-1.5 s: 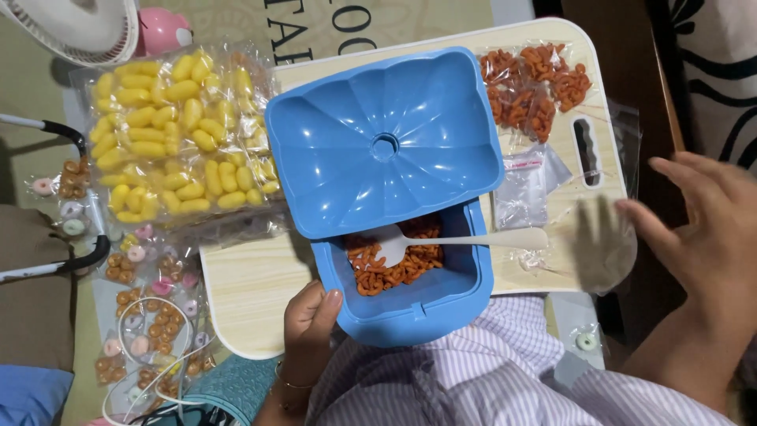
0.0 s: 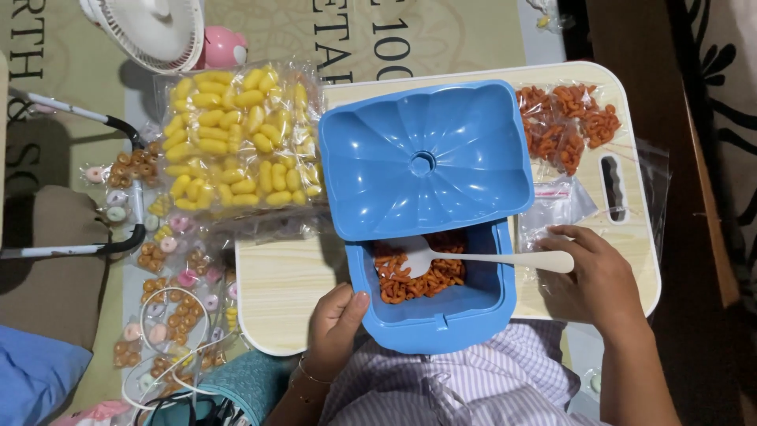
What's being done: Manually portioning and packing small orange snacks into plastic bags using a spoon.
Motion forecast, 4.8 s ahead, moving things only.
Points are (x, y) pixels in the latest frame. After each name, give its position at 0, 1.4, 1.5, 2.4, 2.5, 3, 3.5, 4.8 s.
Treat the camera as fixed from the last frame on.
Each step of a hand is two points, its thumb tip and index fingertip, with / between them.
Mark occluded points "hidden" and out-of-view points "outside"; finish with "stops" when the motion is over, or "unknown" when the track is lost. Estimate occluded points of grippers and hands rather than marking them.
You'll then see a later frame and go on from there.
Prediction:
small clear plastic bag: hidden (553, 293) (553, 291) (417, 273) (415, 268) (439, 288) (462, 284) (463, 288)
left hand: (364, 298)/(364, 318) (368, 295)/(370, 314) (366, 295)/(367, 314) (433, 324)/(451, 279) (422, 311)/(445, 273) (424, 313)/(427, 300) (436, 309)/(433, 298) (436, 311)/(436, 302)
right hand: (551, 283)/(542, 247) (564, 268)/(556, 257) (567, 258)/(559, 248) (448, 335)/(451, 317) (440, 339)/(441, 320) (474, 327)/(476, 315) (452, 313)/(447, 292) (629, 295)/(640, 280)

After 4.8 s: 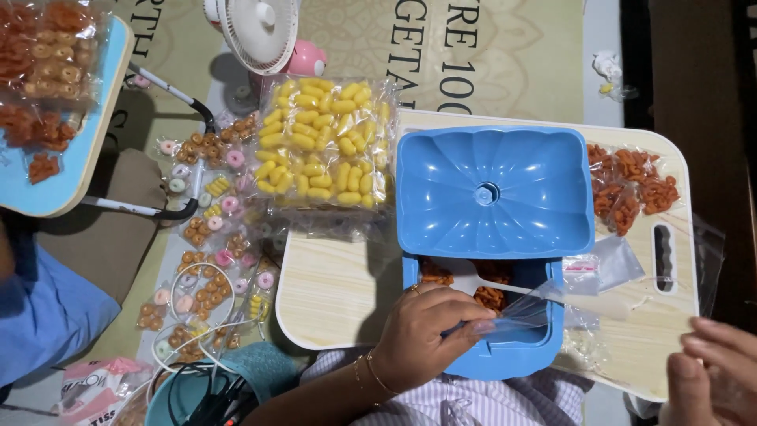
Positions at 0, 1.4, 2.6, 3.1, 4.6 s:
white plastic spoon: (526, 292) (559, 305) (571, 303) (574, 303) (558, 315)
small clear plastic bag: (520, 312) (508, 296) stops
left hand: (490, 329)/(490, 321) (471, 323)/(470, 310) (477, 323)/(476, 311) (471, 319)/(471, 306) (473, 325)/(475, 313)
right hand: (677, 354)/(690, 342) (668, 374)/(613, 337) (682, 331)/(643, 307) (711, 358)/(660, 320) (639, 327)/(616, 312)

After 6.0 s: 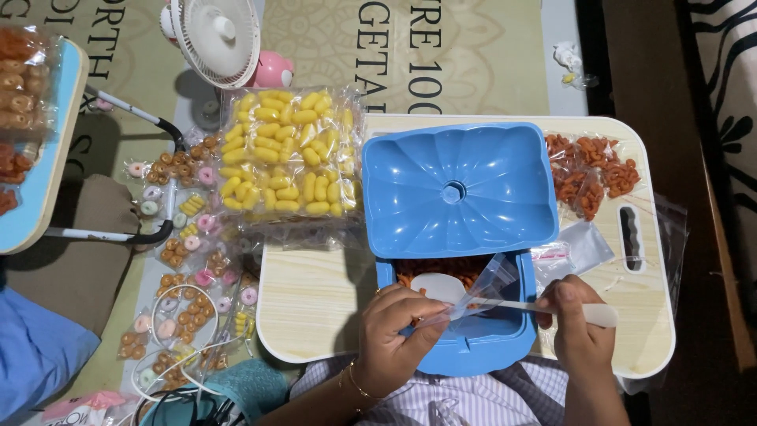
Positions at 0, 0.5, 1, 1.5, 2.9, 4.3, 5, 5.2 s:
white plastic spoon: (515, 304) (522, 297) (535, 297) (554, 298) (552, 302) (524, 302) (522, 294) (522, 295)
right hand: (567, 286)/(545, 306) (576, 283)/(550, 303) (610, 276)/(588, 291) (640, 281)/(615, 301) (635, 285)/(609, 306) (587, 288)/(567, 300) (573, 295)/(571, 283) (581, 295)/(572, 283)

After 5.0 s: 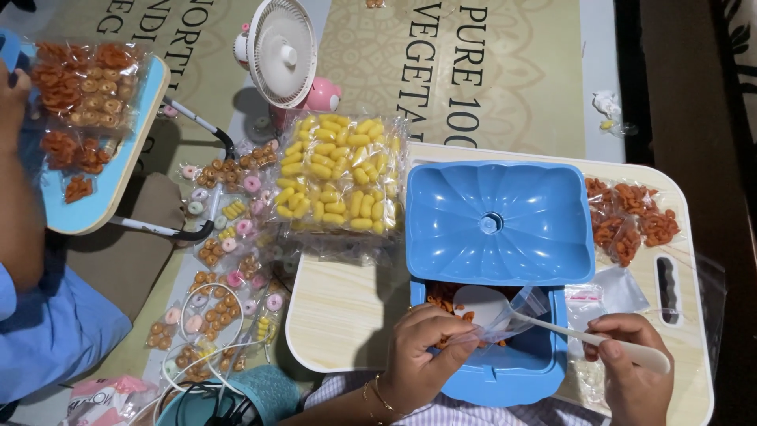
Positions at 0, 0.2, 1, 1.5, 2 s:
right hand: (604, 338)/(601, 325) (612, 339)/(603, 325) (728, 394)/(647, 332) outside/(746, 314) (630, 389)/(616, 336)

